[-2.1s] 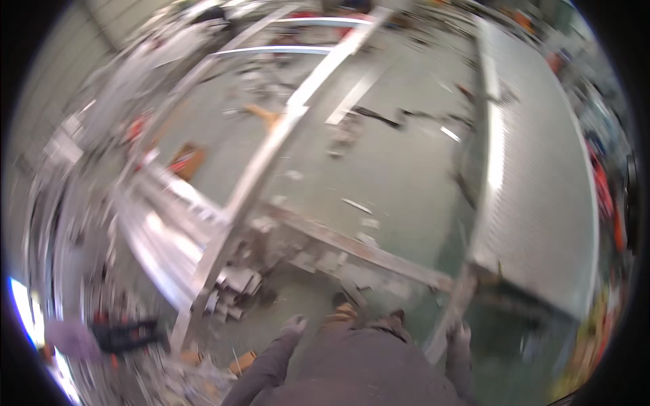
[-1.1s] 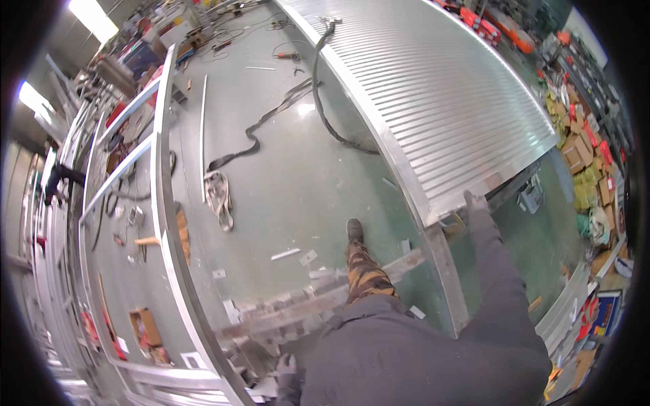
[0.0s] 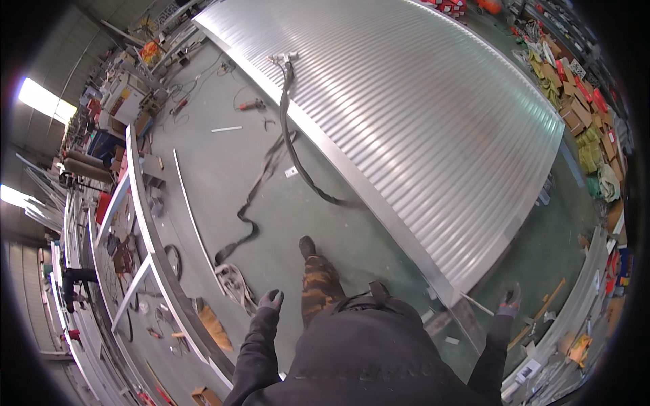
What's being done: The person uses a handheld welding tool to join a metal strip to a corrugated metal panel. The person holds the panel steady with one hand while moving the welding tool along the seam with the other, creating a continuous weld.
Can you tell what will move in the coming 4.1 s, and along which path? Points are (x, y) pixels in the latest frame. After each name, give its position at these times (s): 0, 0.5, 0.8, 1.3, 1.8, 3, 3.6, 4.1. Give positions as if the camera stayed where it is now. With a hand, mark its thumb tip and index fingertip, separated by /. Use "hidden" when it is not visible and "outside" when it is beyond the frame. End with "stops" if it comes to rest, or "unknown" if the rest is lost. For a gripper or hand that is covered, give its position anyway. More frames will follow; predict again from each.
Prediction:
silver handheld welding gun with hose: (287, 58) (287, 58) (287, 58) (285, 57) (295, 54) (295, 39) (267, 46) (265, 48)
left hand: (281, 292)/(276, 290) (262, 177)/(260, 176) (270, 114)/(266, 113) (291, 89)/(284, 91) (281, 116)/(285, 111) (244, 94)/(249, 104) (243, 77)/(246, 84) (243, 76)/(244, 83)
right hand: (515, 288)/(517, 282) (404, 263)/(412, 258) (394, 225)/(399, 228) (320, 206)/(327, 211) (312, 86)/(308, 95) (299, 39)/(305, 49) (272, 46)/(276, 51) (271, 52)/(274, 55)

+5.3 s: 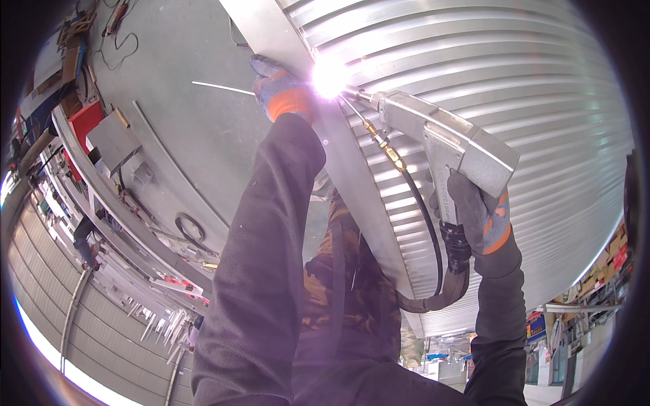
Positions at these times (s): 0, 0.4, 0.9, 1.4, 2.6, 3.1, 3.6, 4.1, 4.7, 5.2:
silver handheld welding gun with hose: (446, 137) (442, 140) (451, 139) (424, 110) (425, 111) (434, 123) (413, 89) (413, 87) (412, 87) (420, 101)
left hand: (278, 75)/(280, 82) (284, 68)/(291, 78) (249, 60)/(268, 73) (246, 54)/(263, 70) (272, 75)/(276, 81) (243, 64)/(255, 76) (234, 65)/(262, 67) (247, 68)/(264, 68) (249, 74)/(267, 72) (238, 68)/(256, 74)
right hand: (446, 186)/(440, 156) (450, 179)/(441, 158) (457, 190)/(447, 159) (449, 159)/(428, 135) (433, 157)/(424, 144) (463, 169)/(439, 145) (425, 156)/(416, 118) (421, 149)/(412, 115) (419, 145)/(411, 121) (445, 147)/(429, 128)

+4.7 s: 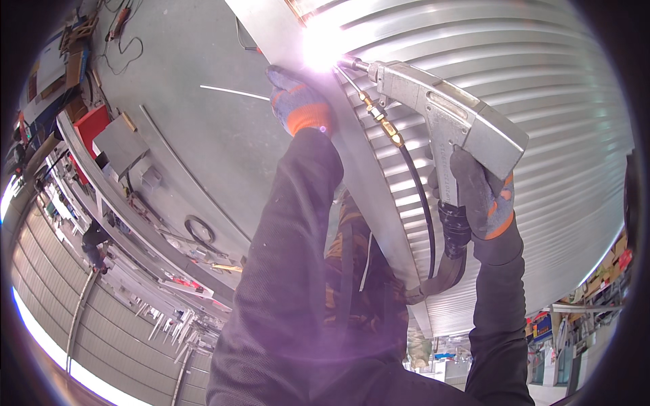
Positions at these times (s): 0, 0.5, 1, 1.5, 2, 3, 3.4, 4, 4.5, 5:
silver handheld welding gun with hose: (449, 110) (456, 124) (442, 80) (435, 81) (434, 77) (501, 94) (462, 30) (441, 60) (437, 63) (437, 56)
left hand: (282, 80)/(300, 78) (272, 73)/(288, 79) (273, 73)/(294, 78) (279, 74)/(281, 76) (283, 96)/(296, 89) (277, 76)/(297, 78) (230, 35)/(258, 24) outside outside outside
right hand: (455, 170)/(443, 140) (477, 171)/(462, 150) (448, 134)/(444, 108) (446, 161)/(438, 108) (449, 125)/(434, 108) (516, 135)/(481, 125) (484, 74)/(462, 61) (447, 108)/(438, 88) (450, 111)/(446, 88) (461, 100)/(441, 89)

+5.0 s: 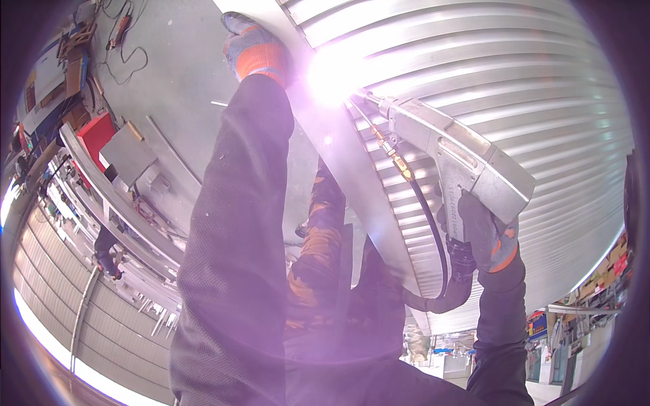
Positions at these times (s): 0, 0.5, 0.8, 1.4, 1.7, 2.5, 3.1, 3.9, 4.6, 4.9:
silver handheld welding gun with hose: (459, 156) (460, 164) (461, 165) (459, 144) (451, 139) (448, 135) (452, 145) (439, 107) (439, 108) (444, 113)
left hand: (244, 22)/(261, 35) (238, 20)/(256, 32) (232, 21)/(258, 34) (234, 20)/(252, 37) (247, 24)/(260, 35) (256, 54)/(242, 56) (231, 19)/(254, 28) (229, 17)/(255, 32) (257, 34)/(264, 42) (267, 33)/(272, 42)
right hand: (469, 213)/(456, 179) (491, 206)/(458, 188) (469, 213)/(456, 192) (485, 198)/(454, 168) (472, 187)/(450, 163) (450, 189)/(450, 164) (461, 197)/(455, 175) (461, 166)/(441, 136) (453, 157)/(435, 140) (455, 160)/(438, 145)

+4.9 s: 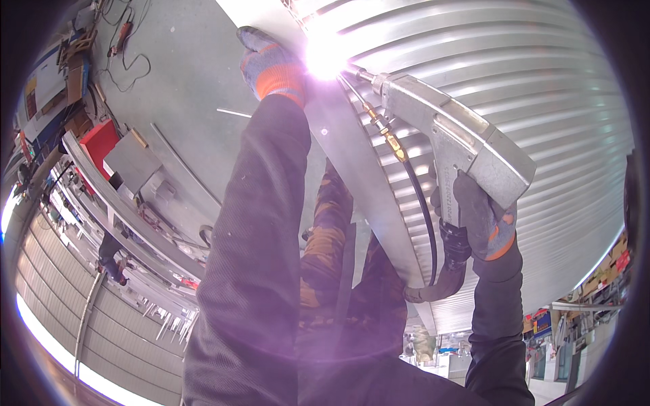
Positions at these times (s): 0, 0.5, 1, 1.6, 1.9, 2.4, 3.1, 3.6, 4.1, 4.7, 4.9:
silver handheld welding gun with hose: (457, 135) (477, 152) (447, 107) (444, 102) (448, 102) (449, 103) (469, 132) (435, 59) (430, 57) (435, 58) (430, 62)
left hand: (279, 46)/(283, 54) (246, 32)/(270, 45) (248, 34)/(275, 48) (246, 33)/(272, 40) (256, 34)/(281, 45) (281, 45)/(286, 51) (246, 34)/(272, 42) (250, 35)/(273, 37) unknown
right hand: (468, 182)/(450, 164) (491, 188)/(469, 170) (472, 174)/(445, 137) (463, 164)/(444, 133) (478, 146)/(446, 141) (477, 146)/(449, 139) (486, 167)/(469, 146) (443, 127)/(437, 97) (441, 108)/(436, 83) (458, 103)/(442, 84) (448, 109)/(436, 89)

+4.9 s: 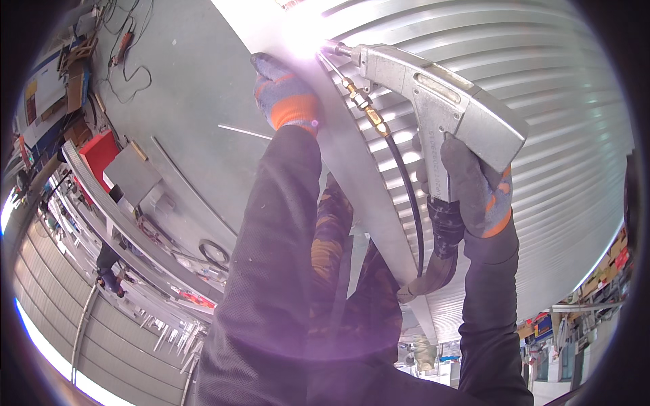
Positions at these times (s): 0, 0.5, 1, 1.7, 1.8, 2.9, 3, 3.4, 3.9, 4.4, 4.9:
silver handheld welding gun with hose: (440, 95) (446, 106) (442, 54) (431, 54) (430, 54) (435, 60) (438, 61) (477, 95) (455, 28) (437, 49) (438, 41)
right hand: (455, 142)/(443, 121) (489, 162)/(456, 131) (456, 104)/(445, 81) (446, 107)/(439, 84) (444, 106)/(438, 85) (454, 114)/(444, 93) (455, 111)/(442, 98) (491, 140)/(467, 125) (490, 82)/(474, 64) (446, 100)/(438, 80) (456, 74)/(443, 77)

